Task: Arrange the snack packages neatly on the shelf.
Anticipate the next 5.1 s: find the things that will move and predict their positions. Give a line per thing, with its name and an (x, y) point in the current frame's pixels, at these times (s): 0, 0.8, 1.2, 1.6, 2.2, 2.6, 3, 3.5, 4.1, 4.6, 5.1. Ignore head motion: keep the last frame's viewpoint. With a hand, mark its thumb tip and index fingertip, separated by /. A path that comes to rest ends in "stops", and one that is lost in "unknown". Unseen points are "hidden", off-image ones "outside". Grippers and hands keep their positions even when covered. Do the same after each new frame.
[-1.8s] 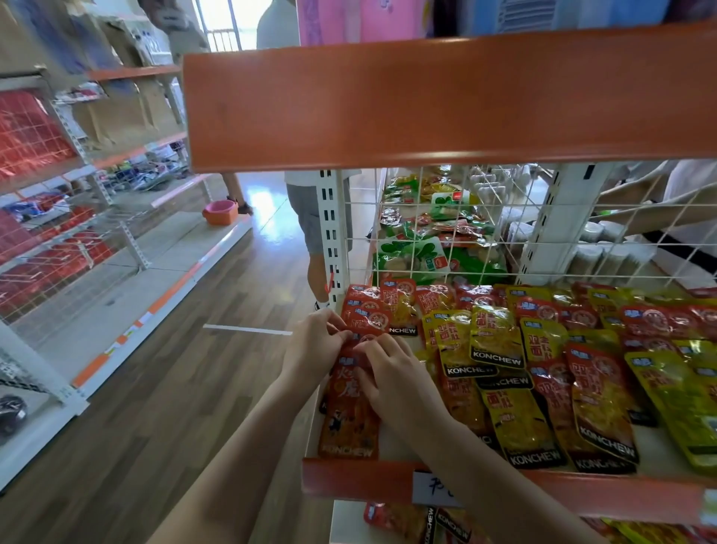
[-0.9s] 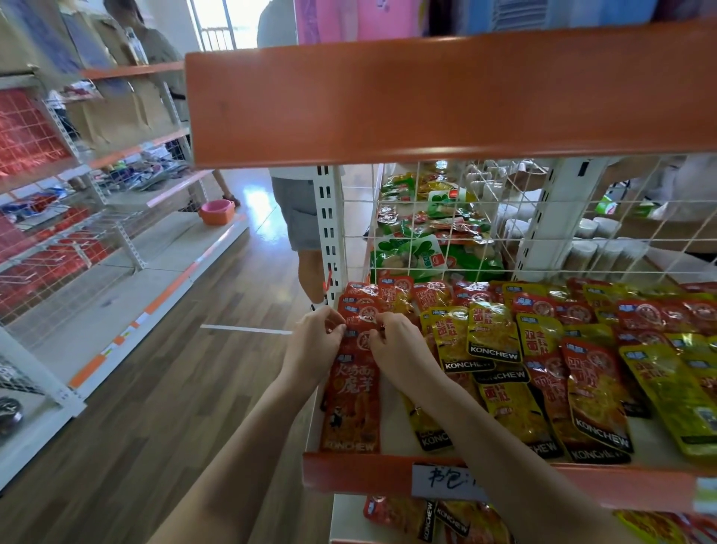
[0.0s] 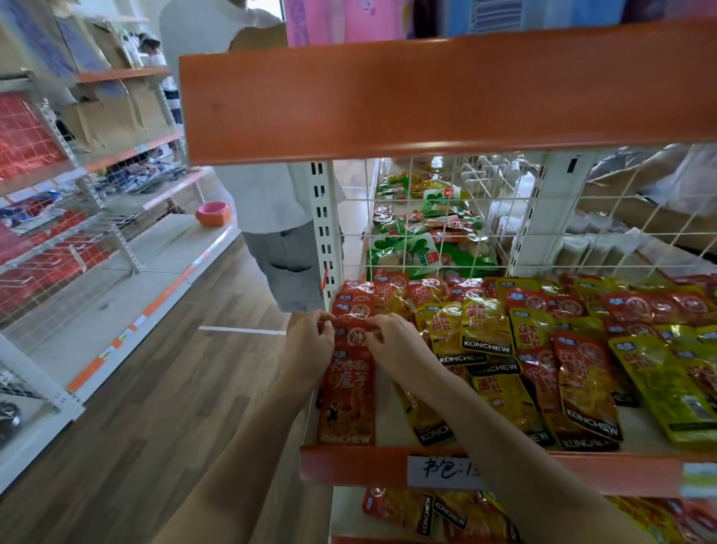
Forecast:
bunch of yellow KONCHEW packets: (487, 325) (487, 325) (487, 325) (487, 325) (487, 325) (487, 325) (487, 325) (487, 325) (487, 325) (463, 299) (509, 319)
yellow KONCHEW snack packet: (423, 415) (423, 415) (423, 415) (423, 415) (423, 415) (423, 415) (423, 415) (421, 405) (421, 373) (463, 327) (463, 327)
left hand: (328, 314)/(331, 316) (323, 322)/(327, 322) (328, 326)/(329, 327) (326, 326)/(331, 322) (326, 319)/(330, 316) (347, 292)/(349, 282) (396, 305)/(399, 303) (418, 337)/(422, 337) (422, 319)/(441, 305) (416, 258)/(422, 249) (439, 333)/(437, 310)
right hand: (365, 326)/(366, 313) (372, 333)/(363, 322) (356, 348)/(363, 338) (356, 345)/(366, 339) (360, 339)/(368, 348) (370, 346)/(371, 343) (430, 291)/(423, 288) (419, 322)/(413, 302) (439, 328)/(431, 300) (491, 300)/(484, 301) (524, 323)/(528, 307)

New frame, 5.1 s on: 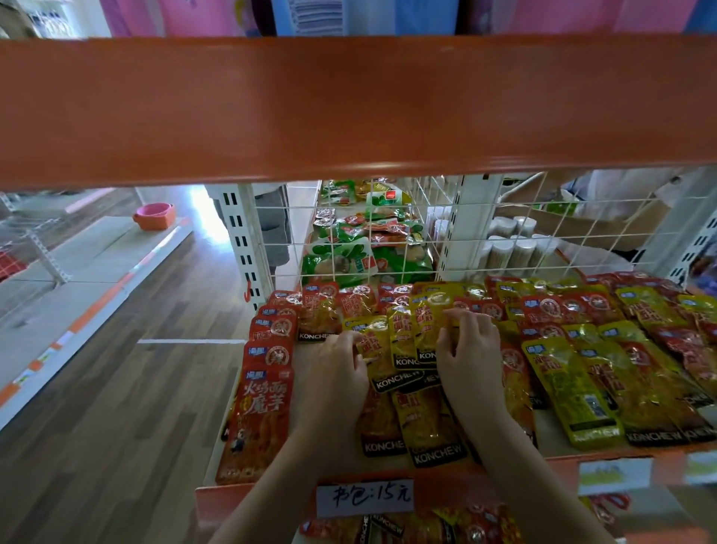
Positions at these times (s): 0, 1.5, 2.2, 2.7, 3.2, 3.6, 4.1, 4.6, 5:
red KONCHEW snack packet: (380, 415) (331, 372) (327, 332) (318, 332) (312, 332) (308, 335) (300, 318) (310, 326) (310, 326)
bunch of yellow KONCHEW packets: (435, 325) (452, 321) stops
yellow KONCHEW snack packet: hidden (369, 363) (369, 363) (369, 363) (369, 363) (369, 363) (369, 363) (358, 338) (356, 339)
left hand: (360, 345)/(359, 322) (314, 318)/(316, 306) (293, 292)/(306, 275) (314, 325)/(320, 319) (331, 348)/(326, 323) (330, 358)/(327, 323) (343, 342)/(342, 326) (353, 347)/(354, 338) (351, 345)/(350, 329)
right hand: (443, 331)/(447, 314) (399, 337)/(396, 343) (347, 301)/(352, 292) (346, 306)/(345, 298) (326, 297)/(322, 292) (326, 302)/(323, 301) (348, 283)/(336, 275) (369, 371)/(371, 350) (369, 362)/(371, 354)

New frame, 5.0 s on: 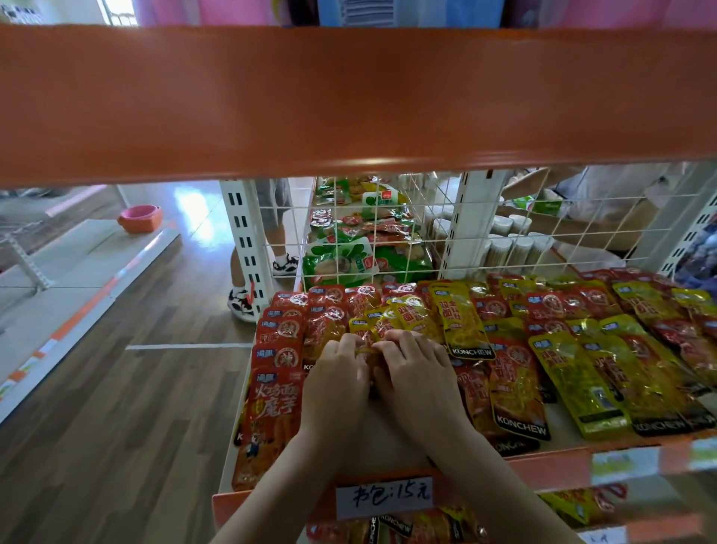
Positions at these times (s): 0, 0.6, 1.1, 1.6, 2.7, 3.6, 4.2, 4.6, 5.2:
red KONCHEW snack packet: hidden (382, 383) (382, 383) (382, 383) (378, 345) (354, 337) (340, 353) (322, 362) (324, 353)
yellow KONCHEW snack packet: (364, 339) (363, 344) (372, 324) (399, 335) hidden hidden hidden hidden hidden
left hand: (362, 345)/(360, 329) (352, 340)/(356, 325) (365, 330)/(376, 326) (370, 341)/(377, 327) (361, 345)/(358, 323) (334, 334)/(321, 309) (290, 320)/(300, 304) (302, 348)/(309, 326) (341, 376)/(338, 366)
right hand: (381, 362)/(381, 353) (380, 351)/(386, 343) (378, 367)/(372, 319) (490, 307)/(475, 279) (388, 372)/(383, 346) (401, 345)/(395, 342) (347, 321)/(346, 298) (343, 331)/(340, 316) (348, 336)/(342, 330)

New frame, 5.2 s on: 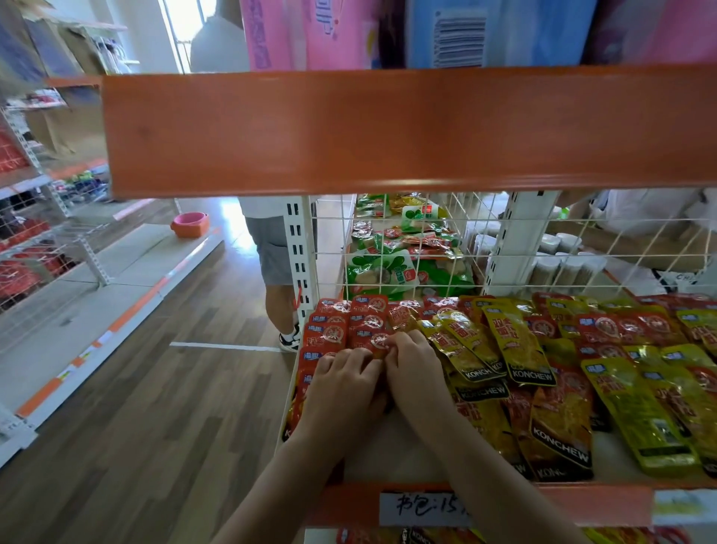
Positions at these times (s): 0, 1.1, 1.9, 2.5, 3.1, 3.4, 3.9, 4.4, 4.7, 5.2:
red KONCHEW snack packet: (375, 358) (385, 375) (382, 368) (382, 369) (383, 368) (381, 349) stops
left hand: (385, 384)/(380, 374) (399, 396)/(380, 371) (395, 405)/(363, 381) (388, 393)/(370, 375) (379, 358)/(381, 352) (420, 349)/(426, 348) (434, 365)/(452, 360) (420, 327)/(421, 321) (407, 325)/(405, 320) (414, 337)/(409, 329)
right hand: (392, 345)/(385, 340) (364, 326)/(358, 323) (367, 319)/(369, 319) (365, 322)/(370, 320) (462, 347)/(447, 341) (491, 381)/(477, 366) (463, 398)/(466, 361) (449, 361)/(441, 344) (441, 370)/(436, 360) (450, 360)/(439, 353)

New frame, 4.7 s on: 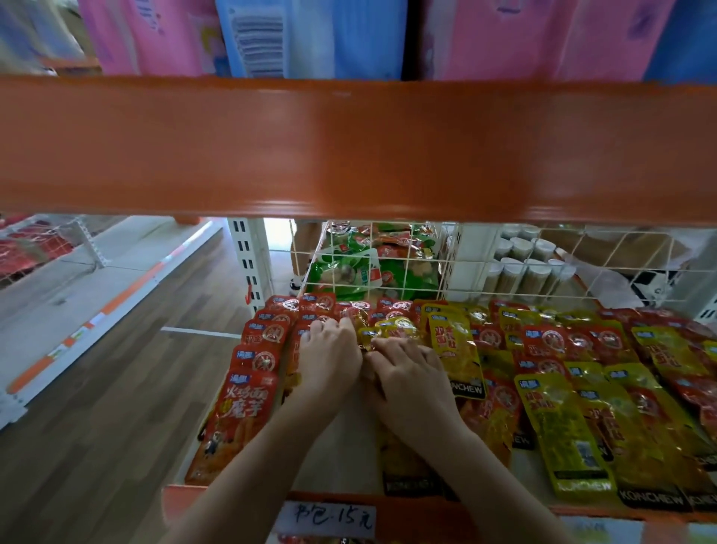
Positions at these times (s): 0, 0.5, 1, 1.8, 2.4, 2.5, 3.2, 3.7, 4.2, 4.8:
red KONCHEW snack packet: (352, 312) (352, 312) (353, 310) (355, 302) (353, 308) (358, 316) (326, 351) (302, 396) stops
left hand: (345, 328)/(348, 322) (355, 340)/(353, 332) (358, 331)/(361, 328) (365, 323)/(374, 310) (335, 308)/(342, 305) (338, 319)/(347, 314) (310, 330)/(306, 317) (282, 336)/(287, 327) (264, 347)/(267, 330) (248, 344)/(245, 326)
right hand: (369, 377)/(371, 365) (375, 367)/(372, 359) (388, 358)/(384, 348) (398, 352)/(391, 354) (360, 315)/(351, 327) (355, 311)/(350, 315) (319, 335)/(336, 307) (307, 372)/(317, 342) (302, 365)/(318, 354) (309, 361)/(320, 350)

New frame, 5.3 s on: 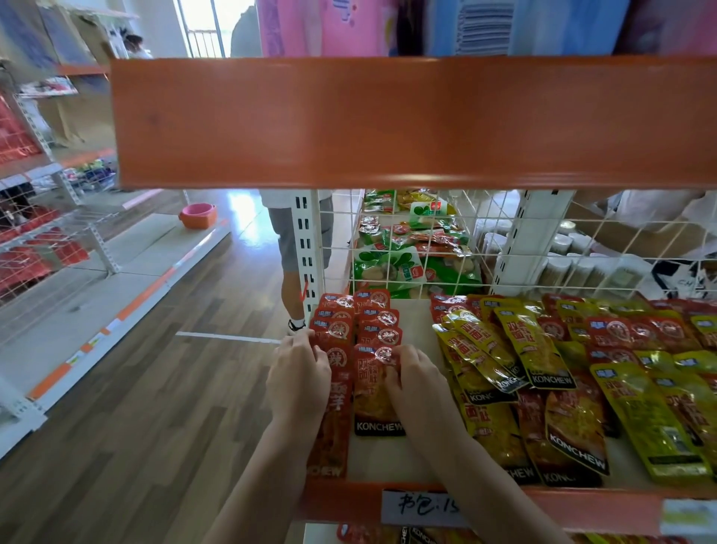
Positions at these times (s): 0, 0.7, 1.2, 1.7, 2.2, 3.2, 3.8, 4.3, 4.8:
bunch of yellow KONCHEW packets: (534, 347) (534, 347) (534, 347) (519, 334) (502, 337) (521, 332) (521, 349) (511, 336) (555, 334)
left hand: (318, 342)/(310, 326) (319, 340)/(312, 332) (383, 330)/(381, 316) (470, 330)/(452, 305) (490, 318)/(454, 298) (517, 307)/(512, 283) (562, 315)/(499, 309) (533, 310)/(504, 293) (542, 289)/(543, 291)
right hand: (390, 358)/(390, 352) (385, 354)/(386, 340) (447, 340)/(458, 311) (508, 349)/(520, 320) (516, 345)/(503, 330) (541, 320)/(530, 303) (563, 320)/(546, 296) (551, 321)/(549, 302) (582, 318)/(579, 295)

